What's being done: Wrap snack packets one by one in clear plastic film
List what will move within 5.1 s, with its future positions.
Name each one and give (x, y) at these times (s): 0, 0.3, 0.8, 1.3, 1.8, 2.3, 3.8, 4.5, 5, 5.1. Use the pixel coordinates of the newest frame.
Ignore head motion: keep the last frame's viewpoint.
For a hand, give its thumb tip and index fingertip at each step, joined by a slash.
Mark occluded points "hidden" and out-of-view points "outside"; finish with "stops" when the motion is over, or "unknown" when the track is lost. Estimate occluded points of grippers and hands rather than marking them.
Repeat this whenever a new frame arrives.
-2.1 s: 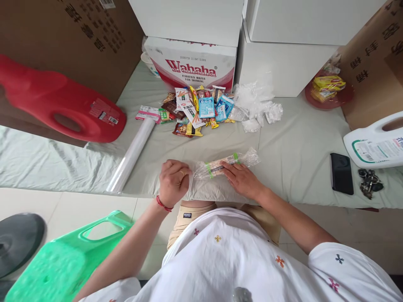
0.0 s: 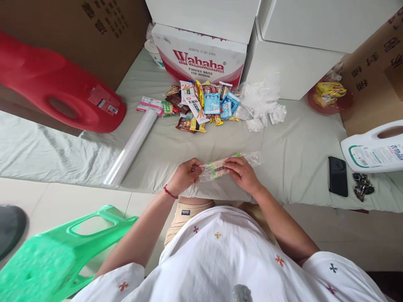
film-wrapped green and tan snack packet: (220, 167) (227, 165) (232, 162) (232, 163) (228, 160) (231, 160) (287, 146) (340, 95) stops
clear plastic film sheet: hidden hidden hidden hidden hidden hidden hidden (267, 102) (270, 104) (264, 129)
left hand: (205, 168)/(200, 169) (221, 161)/(216, 164) (224, 168)/(229, 161) (228, 166)/(230, 160) (225, 164)/(227, 157) (222, 166)/(230, 158) (218, 165)/(215, 164) (194, 182)/(200, 184) (207, 178)/(210, 178) (222, 175)/(221, 171)
right hand: (228, 169)/(220, 167) (227, 169)/(220, 166) (244, 153)/(241, 144) (248, 158)/(253, 159) (227, 161)/(223, 162) (222, 177)/(221, 165) (293, 141)/(296, 143) (265, 98)/(266, 95) (275, 97)/(279, 107) (268, 122)/(273, 132)

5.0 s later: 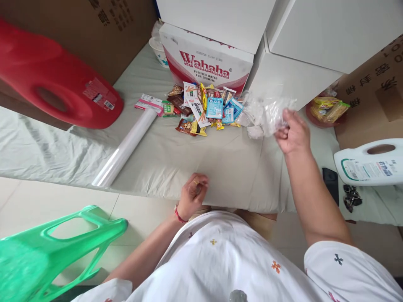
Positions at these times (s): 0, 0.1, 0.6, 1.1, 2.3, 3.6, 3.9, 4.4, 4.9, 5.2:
clear plastic film sheet: (275, 116) (267, 139) (241, 174) (238, 177) (237, 165) (231, 157) (239, 167) (235, 164) (231, 165) (236, 156)
left hand: (206, 184)/(209, 184) (223, 182)/(222, 178) (235, 167)/(232, 169) (227, 161)/(227, 166) (209, 156)/(205, 160) (222, 157)/(218, 163) (232, 160)/(225, 165) (220, 159)/(218, 162) (204, 151)/(203, 157) (207, 146)/(205, 153)
right hand: (281, 110)/(283, 120) (272, 134)/(275, 143) (259, 168)/(259, 174) (256, 170)/(251, 169) (260, 186)/(262, 185) (232, 159)/(231, 162) (220, 173)/(215, 168) (253, 155)/(251, 157) (253, 158)/(256, 159) (262, 163)/(263, 164)

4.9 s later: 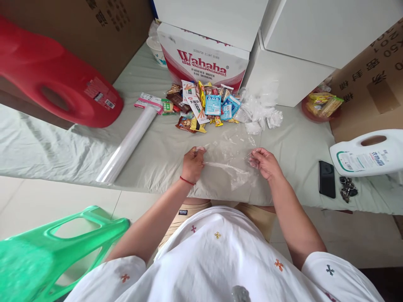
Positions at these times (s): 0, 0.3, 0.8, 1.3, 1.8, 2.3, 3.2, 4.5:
clear plastic film sheet: (230, 159) (235, 151) (240, 149) (230, 148) (240, 170) (239, 167) (235, 173) (224, 168)
left hand: (203, 146)/(203, 152) (206, 142)/(204, 148) (213, 141)/(209, 149) (211, 138)/(210, 147) (210, 137)/(210, 141) (201, 139)/(198, 138) (218, 153)/(224, 152) (214, 158)/(209, 144)
right hand: (251, 152)/(254, 153) (260, 156)/(262, 158) (263, 137)/(263, 130) (244, 145)/(244, 147) (214, 193)/(212, 195) (209, 180)/(207, 176) unknown

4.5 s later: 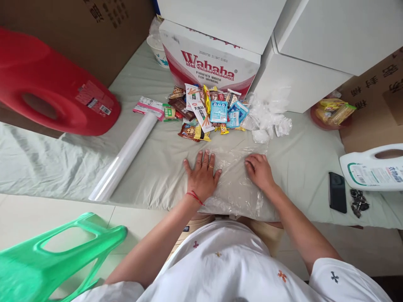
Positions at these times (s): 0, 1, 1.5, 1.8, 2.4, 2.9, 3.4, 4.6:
bunch of blue snack packets: (237, 115) (245, 159) (228, 178) (229, 177) (231, 175) (229, 176) (231, 179) (231, 179)
light blue snack packet: (219, 112) (219, 112) (219, 112) (219, 112) (219, 112) (219, 112) (219, 112) (232, 177)
right hand: (248, 161)/(244, 159) (253, 156)/(256, 160) (235, 183)/(238, 166) (233, 187)/(230, 170) (232, 185)/(228, 164) (228, 188)/(226, 168) (226, 116)/(231, 115) (235, 172)/(235, 171)

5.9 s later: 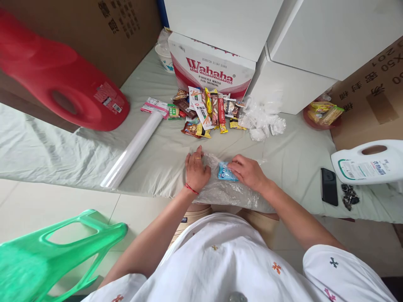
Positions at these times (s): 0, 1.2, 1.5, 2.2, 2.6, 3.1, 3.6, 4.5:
clear plastic film sheet: (228, 180) (231, 183) (230, 182) (225, 171) (222, 170) (224, 169) (225, 169) (234, 174)
left hand: (206, 166)/(202, 148) (217, 180)/(226, 181) (216, 181)/(225, 181) (210, 164)/(215, 161) (216, 168)/(205, 155) (208, 162)/(203, 166) (207, 163)/(204, 166) (227, 170)/(233, 166)
right hand: (231, 168)/(226, 169) (233, 204)/(232, 194) (235, 201)/(232, 201) (232, 165)/(229, 166) (231, 165)/(228, 166) (240, 165)/(238, 165) (228, 172)/(222, 167) (243, 165)/(244, 159)

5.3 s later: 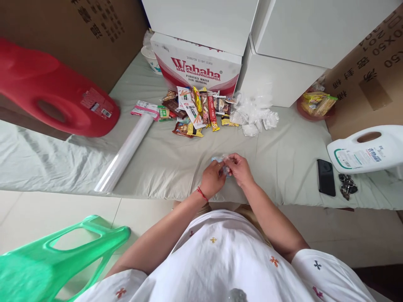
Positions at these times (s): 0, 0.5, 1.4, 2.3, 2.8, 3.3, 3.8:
clear plastic film sheet: (222, 164) (219, 166) (219, 167) (226, 181) (233, 188) (331, 97) (308, 109)
bunch of blue snack packets: (220, 164) (219, 166) (219, 167) (226, 181) (233, 188) (331, 97) (308, 109)
light blue snack packet: (220, 163) (219, 165) (219, 166) (226, 181) (233, 188) (331, 97) (308, 109)
left hand: (224, 173)/(228, 164) (199, 160)/(198, 152) (206, 168)/(213, 163) (225, 170)/(227, 173) (232, 174)/(231, 179) (188, 174)/(190, 173) (190, 176)/(193, 174)
right hand: (225, 159)/(228, 161) (214, 171)/(210, 163) (225, 175)/(213, 169) (230, 178)/(225, 178) (239, 182)/(237, 184) (343, 100)/(343, 105) (273, 103)/(277, 96)

